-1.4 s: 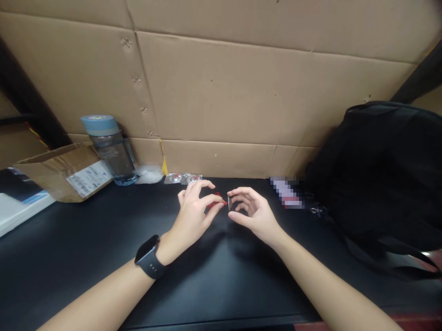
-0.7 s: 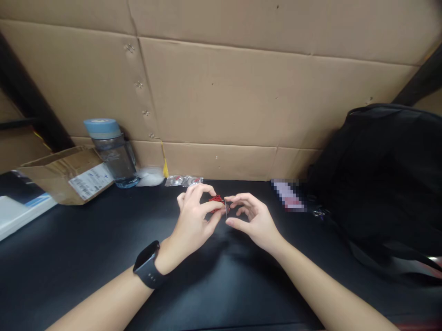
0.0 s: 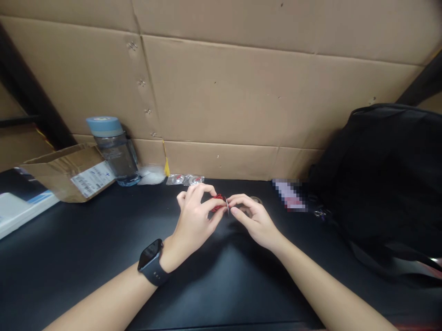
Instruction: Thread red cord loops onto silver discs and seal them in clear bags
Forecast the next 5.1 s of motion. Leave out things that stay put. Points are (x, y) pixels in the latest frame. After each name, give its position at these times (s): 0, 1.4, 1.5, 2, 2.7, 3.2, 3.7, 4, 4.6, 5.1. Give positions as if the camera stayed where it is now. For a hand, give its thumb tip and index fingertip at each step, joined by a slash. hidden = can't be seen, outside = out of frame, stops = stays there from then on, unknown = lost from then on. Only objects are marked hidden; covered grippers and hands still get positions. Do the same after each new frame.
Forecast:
silver disc: (227, 206) (240, 230) stops
red cord loop: (228, 208) (241, 222) (241, 222) (241, 222) (241, 222) (241, 222) (241, 222) (241, 222) (241, 222) hidden
silver disc: hidden hidden hidden (253, 202) (253, 199) (251, 197) (232, 203) (227, 209) (231, 208) (230, 214)
red cord loop: hidden (209, 219) (209, 220) (209, 218) (214, 207) (216, 201) (225, 207) (224, 209) (230, 208) (230, 209)
left hand: (222, 205)/(224, 205) (209, 218)/(209, 216) (210, 218)/(211, 216) (209, 217)/(208, 220) (212, 206)/(210, 210) (214, 202)/(214, 202) (220, 204)/(220, 204) (220, 206)/(219, 209) (224, 206)/(216, 212) (227, 211)/(224, 202)
right hand: (234, 209)/(229, 207) (256, 209)/(252, 200) (256, 209)/(251, 200) (258, 207)/(252, 200) (256, 204)/(253, 197) (253, 204)/(252, 194) (236, 216)/(238, 200) (229, 223)/(233, 205) (234, 212)/(232, 208) (233, 213)/(231, 216)

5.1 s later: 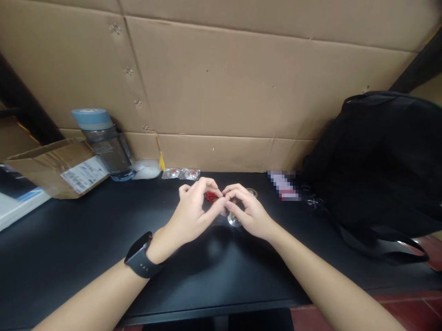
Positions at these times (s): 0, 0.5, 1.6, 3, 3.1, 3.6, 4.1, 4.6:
silver disc: (233, 220) (233, 220) (233, 215) (226, 198) (230, 197) (233, 195) (242, 186) (255, 178)
red cord loop: hidden hidden (237, 214) (231, 199) (235, 198) (238, 197) (246, 189) (260, 182)
silver disc: (225, 204) (218, 213) (219, 207) (225, 198) (230, 197) (233, 195) (241, 186) (254, 178)
red cord loop: (225, 200) (221, 207) (216, 203) (219, 199) (223, 199) (225, 198) (233, 189) (246, 179)
small clear plastic bag: hidden hidden hidden hidden hidden (146, 172) (156, 156) (247, 224)
left hand: (222, 201)/(219, 193) (220, 208)/(221, 196) (211, 203)/(218, 199) (207, 191)/(206, 184) (181, 177)/(182, 174) (144, 177)/(147, 177) (158, 165)/(158, 164) (243, 253)/(244, 249)
right hand: (228, 203)/(226, 206) (230, 204)/(227, 206) (240, 213)/(239, 215) (226, 210)/(224, 191) (229, 207)/(227, 189) (233, 206)/(230, 188) (241, 196)/(239, 180) (252, 186)/(252, 171)

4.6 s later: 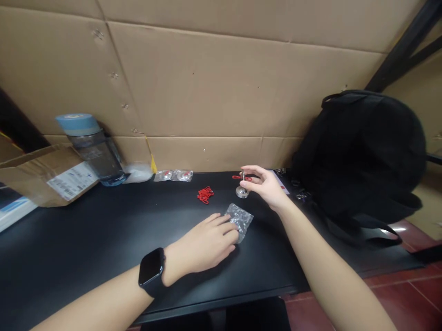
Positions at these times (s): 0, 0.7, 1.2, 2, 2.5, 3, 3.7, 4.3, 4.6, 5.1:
silver disc: (244, 176) (243, 212) (246, 220) (232, 209) (228, 204) (225, 205) (226, 210) (226, 210) (222, 203) (219, 194)
red cord loop: (249, 179) (251, 208) (250, 214) hidden hidden hidden hidden hidden hidden hidden
silver disc: (243, 176) (241, 212) (245, 221) hidden hidden hidden hidden hidden hidden hidden
small clear plastic bag: (238, 221) (228, 209) (229, 209) (231, 213) (231, 217) (228, 211) (228, 206) (226, 210) (222, 204) (218, 194)
left hand: (234, 248)/(235, 245) (230, 247)/(239, 228) (230, 246)/(239, 227) (229, 247)/(241, 229) (218, 233)/(233, 231) (219, 212)/(220, 209) (219, 207)/(221, 205) (219, 218)/(225, 207) (212, 207)/(216, 197) (213, 199)/(207, 188)
right hand: (241, 184)/(242, 170) (248, 221)/(240, 207) (251, 229)/(242, 212) (236, 210)/(227, 200) (233, 218)/(222, 201) (236, 211)/(236, 209) (238, 205)/(240, 203) (237, 210)/(225, 206) (232, 208)/(225, 197) (229, 199)/(228, 185)

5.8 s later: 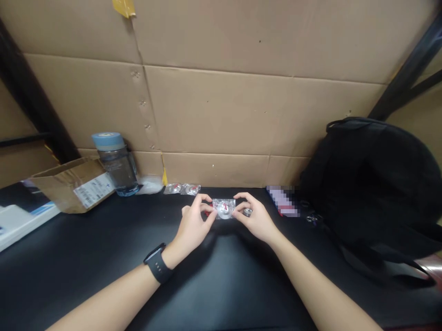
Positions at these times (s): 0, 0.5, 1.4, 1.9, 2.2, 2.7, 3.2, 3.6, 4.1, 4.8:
small clear plastic bag: (224, 209) (222, 208) (210, 192) (210, 192) (210, 191) (206, 191) stops
silver disc: hidden hidden hidden hidden hidden (247, 209) (248, 209) (248, 209) (243, 207) (226, 210)
red cord loop: hidden hidden hidden hidden hidden hidden (209, 224) (211, 227) (216, 211) (220, 210)
left hand: (215, 212)/(212, 204) (217, 212)/(206, 201) (205, 189)/(206, 186) (200, 201)/(212, 195) (202, 199)/(212, 194) (208, 218)/(211, 217) (207, 221)/(209, 221) (209, 223)/(207, 226) (213, 211)/(213, 213) (217, 207)/(219, 210)
right hand: (235, 214)/(235, 200) (233, 212)/(233, 201) (250, 202)/(248, 195) (251, 204)/(248, 198) (251, 207)/(248, 203) (250, 216)/(246, 205) (253, 215)/(249, 202) (254, 218)/(249, 204) (243, 217)/(240, 202) (225, 221)/(228, 203)

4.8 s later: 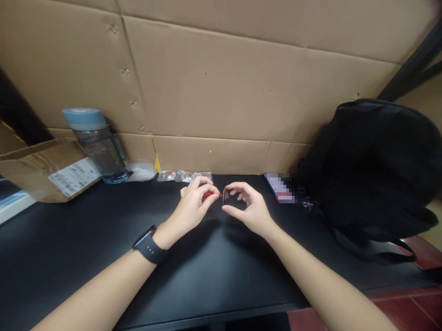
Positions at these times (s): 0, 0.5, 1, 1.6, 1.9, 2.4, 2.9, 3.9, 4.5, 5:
silver disc: (225, 196) (223, 199) (222, 200) (224, 201) (219, 208) (228, 219) stops
red cord loop: (220, 196) (220, 199) (220, 200) (224, 202) (225, 206) (231, 214) (230, 220) stops
silver disc: hidden hidden hidden hidden hidden hidden (246, 196) (245, 195) (243, 193) (236, 194)
left hand: (217, 194)/(218, 197) (219, 197)/(222, 199) (218, 199)/(220, 201) (220, 194)/(222, 193) (226, 214)/(225, 205) (205, 203)/(206, 200) (208, 199)/(209, 199) (209, 199)/(209, 201) (208, 194)/(208, 197) (211, 194)/(212, 196)
right hand: (225, 207)/(228, 189) (222, 211)/(227, 194) (220, 213)/(228, 198) (227, 201)/(226, 205) (230, 205)/(229, 207) (232, 210)/(235, 212) (246, 201)/(242, 194) (247, 200)/(244, 194) (245, 199)/(241, 191) (238, 202)/(235, 192)

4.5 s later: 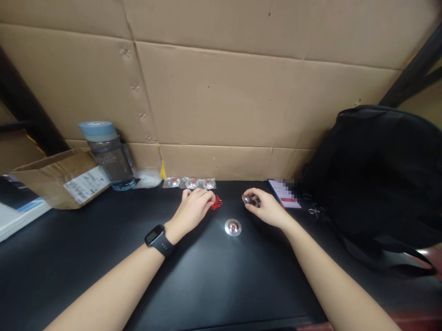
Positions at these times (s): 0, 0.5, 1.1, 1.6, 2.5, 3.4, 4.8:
silver disc: (233, 228) (233, 228) (233, 228) (233, 228) (233, 228) (233, 228) (230, 209)
red cord loop: (233, 227) (233, 227) (233, 227) (233, 227) (233, 227) (233, 227) (226, 210)
silver disc: (247, 199) (239, 200) (230, 201) (228, 205) (230, 203) (225, 210) (233, 206)
red cord loop: hidden (215, 199) (224, 202) (225, 205) (230, 205) (229, 209) (236, 202)
left hand: (211, 200)/(212, 203) (214, 200)/(215, 202) (223, 200)/(224, 203) (225, 204)/(227, 207) (225, 203)/(227, 205) (228, 219)/(226, 204) (224, 206)/(224, 209)
right hand: (249, 205)/(244, 197) (242, 208)/(238, 199) (229, 213)/(233, 202) (226, 219)/(232, 207) (233, 206)/(231, 208) (234, 208)/(234, 211) (234, 203)/(236, 204)

